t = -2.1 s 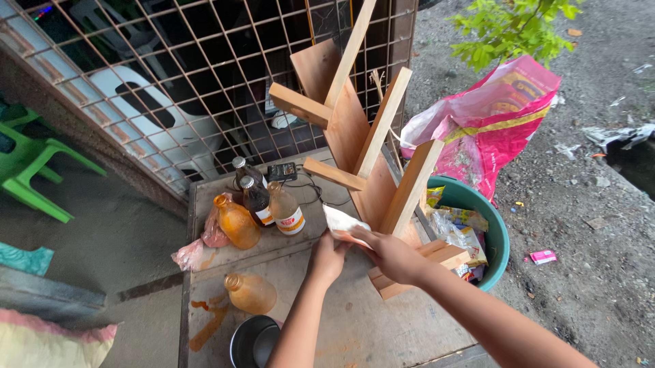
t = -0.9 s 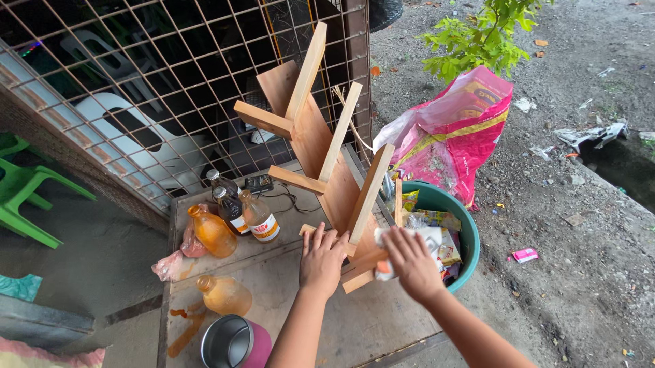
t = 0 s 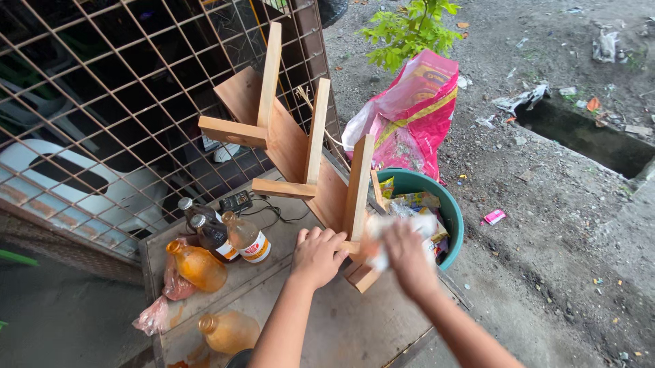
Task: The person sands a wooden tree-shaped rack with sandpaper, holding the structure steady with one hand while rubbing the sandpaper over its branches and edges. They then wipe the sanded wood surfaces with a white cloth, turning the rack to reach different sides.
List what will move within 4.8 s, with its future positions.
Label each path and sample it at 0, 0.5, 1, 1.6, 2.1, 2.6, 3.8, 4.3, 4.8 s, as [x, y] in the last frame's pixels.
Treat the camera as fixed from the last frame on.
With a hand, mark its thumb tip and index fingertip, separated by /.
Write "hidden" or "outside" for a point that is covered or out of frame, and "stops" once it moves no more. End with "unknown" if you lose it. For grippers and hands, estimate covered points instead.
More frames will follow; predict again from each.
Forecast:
white-backed sandpaper sheet: [401, 237] [437, 228] [440, 232] [388, 277] [364, 300] [376, 313] [407, 238] [429, 224] [416, 235]
left hand: [346, 251]/[343, 235] [351, 248]/[346, 240] [353, 247]/[346, 243] [353, 248]/[347, 242] [355, 248]/[351, 237] [377, 292]/[356, 254] [346, 244]/[336, 234] stops
right hand: [400, 258]/[388, 232] [412, 249]/[410, 221] [408, 250]/[408, 228] [361, 289]/[357, 266] [391, 268]/[387, 249] [399, 271]/[380, 239] [403, 259]/[393, 236] [408, 251]/[402, 236] [403, 259]/[401, 246]

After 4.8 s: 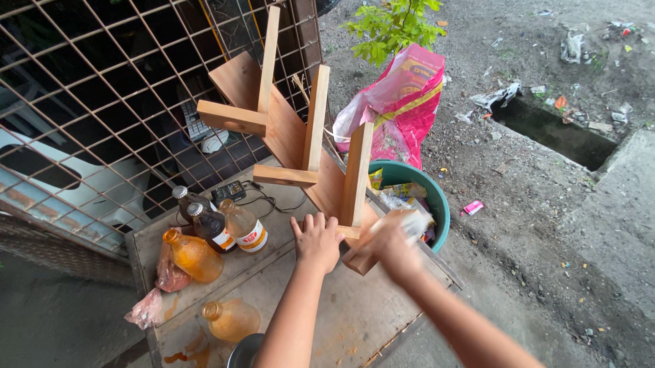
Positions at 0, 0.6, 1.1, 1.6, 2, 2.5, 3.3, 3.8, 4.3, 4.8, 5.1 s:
white-backed sandpaper sheet: [404, 224] [394, 225] [408, 217] [406, 227] [387, 233] [404, 231] [436, 208] [442, 207] [448, 209] [446, 211] [409, 235]
left hand: [342, 235]/[331, 227] [343, 234]/[332, 225] [342, 235]/[330, 227] [341, 238]/[333, 232] [343, 239]/[334, 233] [350, 240]/[339, 231] [367, 245]/[346, 237] [367, 247]/[347, 238] [371, 236]/[347, 237] [372, 228]/[346, 204] [376, 228]/[349, 204]
right hand: [393, 247]/[391, 235] [406, 234]/[390, 219] [423, 236]/[418, 209] [385, 244]/[415, 229] [353, 245]/[403, 224] [373, 248]/[398, 228] [407, 209]/[426, 196] [417, 209]/[435, 195] [414, 205]/[438, 194] [409, 209]/[430, 196] [373, 251]/[391, 230]

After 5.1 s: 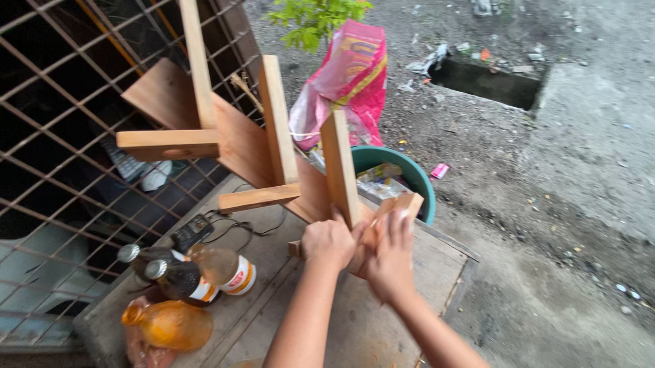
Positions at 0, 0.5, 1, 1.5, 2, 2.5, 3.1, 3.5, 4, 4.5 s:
white-backed sandpaper sheet: [399, 218] [405, 211] [410, 205] [401, 211] [393, 216] [384, 222] [392, 207] [396, 197] [413, 198] [412, 216]
left hand: [366, 222]/[330, 203] [368, 219]/[330, 204] [366, 220]/[329, 205] [364, 221]/[329, 206] [361, 222]/[327, 206] [361, 224]/[328, 208] [361, 225]/[327, 210] [358, 227]/[325, 212] [348, 226]/[325, 214] [351, 223]/[325, 214]
right hand: [370, 245]/[382, 219] [375, 241]/[386, 214] [380, 228]/[393, 205] [389, 214]/[403, 191] [387, 209]/[404, 189] [379, 220]/[399, 197] [396, 190]/[418, 173] [382, 204]/[398, 179] [382, 209]/[396, 186] [388, 242]/[400, 210]

